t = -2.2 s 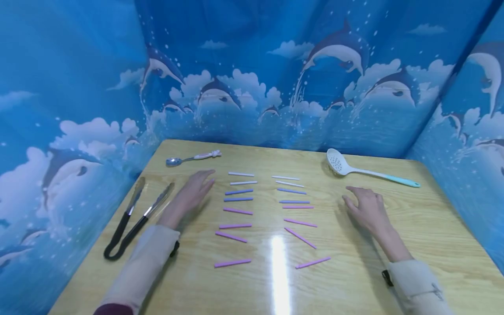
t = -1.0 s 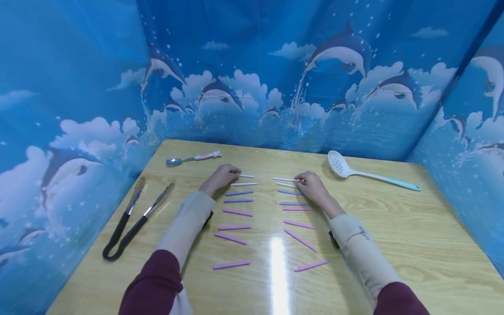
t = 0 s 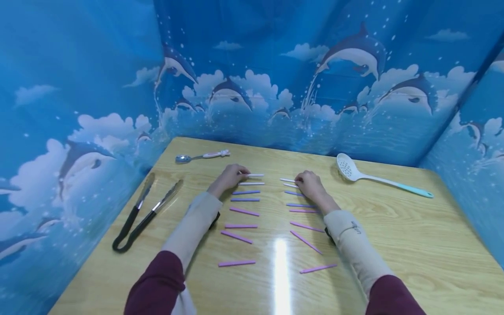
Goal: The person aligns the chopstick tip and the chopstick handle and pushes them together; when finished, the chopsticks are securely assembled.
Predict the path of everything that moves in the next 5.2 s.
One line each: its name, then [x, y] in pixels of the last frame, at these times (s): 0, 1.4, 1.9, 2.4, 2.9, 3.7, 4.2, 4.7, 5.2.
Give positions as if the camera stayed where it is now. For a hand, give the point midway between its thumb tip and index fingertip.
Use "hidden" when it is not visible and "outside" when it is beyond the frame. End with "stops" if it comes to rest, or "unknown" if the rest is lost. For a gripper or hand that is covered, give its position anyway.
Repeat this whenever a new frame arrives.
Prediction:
white chopstick handle: [253, 175] [261, 174] [262, 176] [263, 177] [264, 176] [266, 174] [262, 176] stops
white chopstick tip: [291, 180] [282, 177] stops
left hand: [249, 175] [255, 173] [256, 175] [258, 177] [259, 177] [262, 175] [258, 175] stops
right hand: [296, 181] [288, 180] stops

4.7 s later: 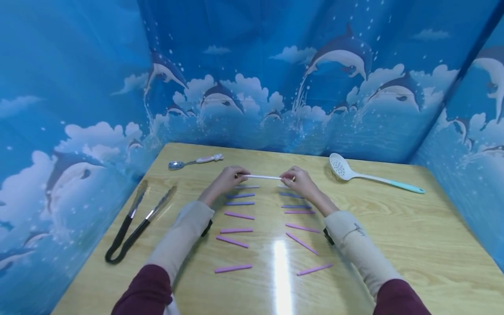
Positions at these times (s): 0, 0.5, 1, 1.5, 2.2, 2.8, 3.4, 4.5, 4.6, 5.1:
white chopstick tip: [284, 187] [284, 187] [284, 187] [284, 187] [288, 188] [288, 188] [275, 185] stops
left hand: [248, 176] [249, 179] [249, 180] [247, 178] [240, 185] [242, 187] [247, 185] stops
right hand: [281, 179] [281, 181] [281, 182] [282, 181] [293, 188] [291, 189] [279, 187] [276, 186] stops

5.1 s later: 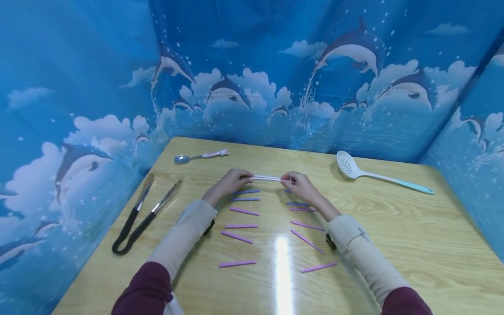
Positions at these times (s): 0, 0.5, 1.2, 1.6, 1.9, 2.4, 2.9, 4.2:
right hand: [280, 181] [279, 181] [281, 177] [284, 176] [290, 177] [290, 179] stops

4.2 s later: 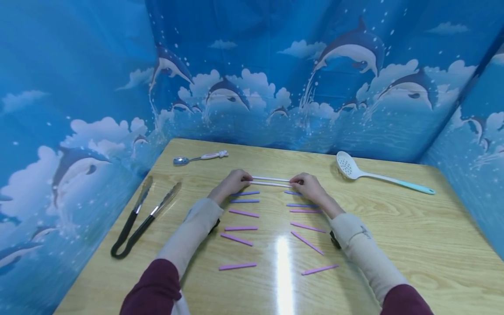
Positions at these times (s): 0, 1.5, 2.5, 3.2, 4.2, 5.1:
blue chopstick handle: [246, 193] [248, 193] [256, 189] [258, 190] stops
blue chopstick tip: [294, 193] [295, 194] [283, 192] [278, 191] stops
left hand: [251, 181] [243, 194] [251, 190] stops
right hand: [290, 184] [300, 196] [288, 193] [284, 192] [280, 190] [279, 189]

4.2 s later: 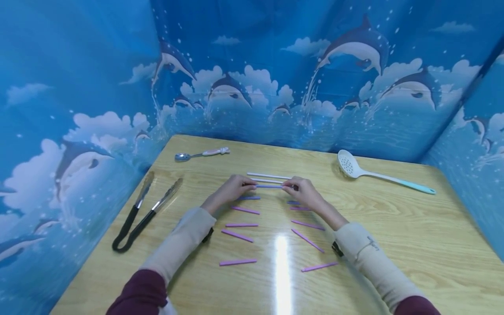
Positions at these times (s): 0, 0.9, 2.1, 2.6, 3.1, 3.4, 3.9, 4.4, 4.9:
left hand: [256, 187] [256, 186] [251, 186] [251, 187] [251, 188] [250, 185] [244, 190] [245, 197] [244, 199]
right hand: [282, 188] [281, 187] [290, 188] [288, 191] [288, 190] [293, 186] [305, 194] [302, 203] [302, 204]

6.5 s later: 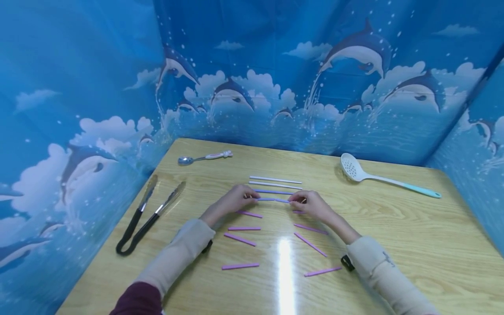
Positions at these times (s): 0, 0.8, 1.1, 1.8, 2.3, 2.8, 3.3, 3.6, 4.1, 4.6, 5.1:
left hand: [258, 200] [260, 197] [260, 196] [257, 191] [251, 197] [252, 196] [252, 196] [252, 196] [252, 196] [247, 203] [246, 212]
right hand: [290, 204] [285, 200] [285, 199] [290, 195] [292, 198] [292, 199] [292, 199] [292, 199] [295, 197] [303, 206] [305, 213]

